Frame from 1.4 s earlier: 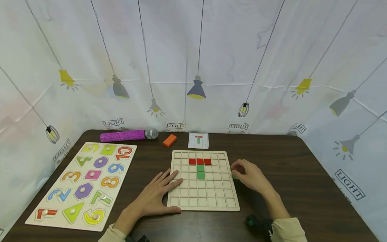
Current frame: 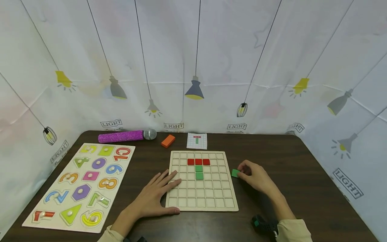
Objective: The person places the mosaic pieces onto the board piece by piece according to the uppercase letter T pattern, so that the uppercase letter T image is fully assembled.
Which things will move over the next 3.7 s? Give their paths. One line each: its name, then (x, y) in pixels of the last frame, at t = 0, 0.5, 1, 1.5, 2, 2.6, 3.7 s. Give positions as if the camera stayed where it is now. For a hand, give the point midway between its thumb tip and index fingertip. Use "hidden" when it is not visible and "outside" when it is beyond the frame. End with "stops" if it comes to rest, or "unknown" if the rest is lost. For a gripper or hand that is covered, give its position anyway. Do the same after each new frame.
green square mosaic tile: (235, 173) (233, 169) (224, 172) (216, 174) (209, 176) (202, 183) (200, 184)
right hand: (244, 170) (242, 166) (232, 168) (225, 171) (218, 173) (211, 177) (208, 179)

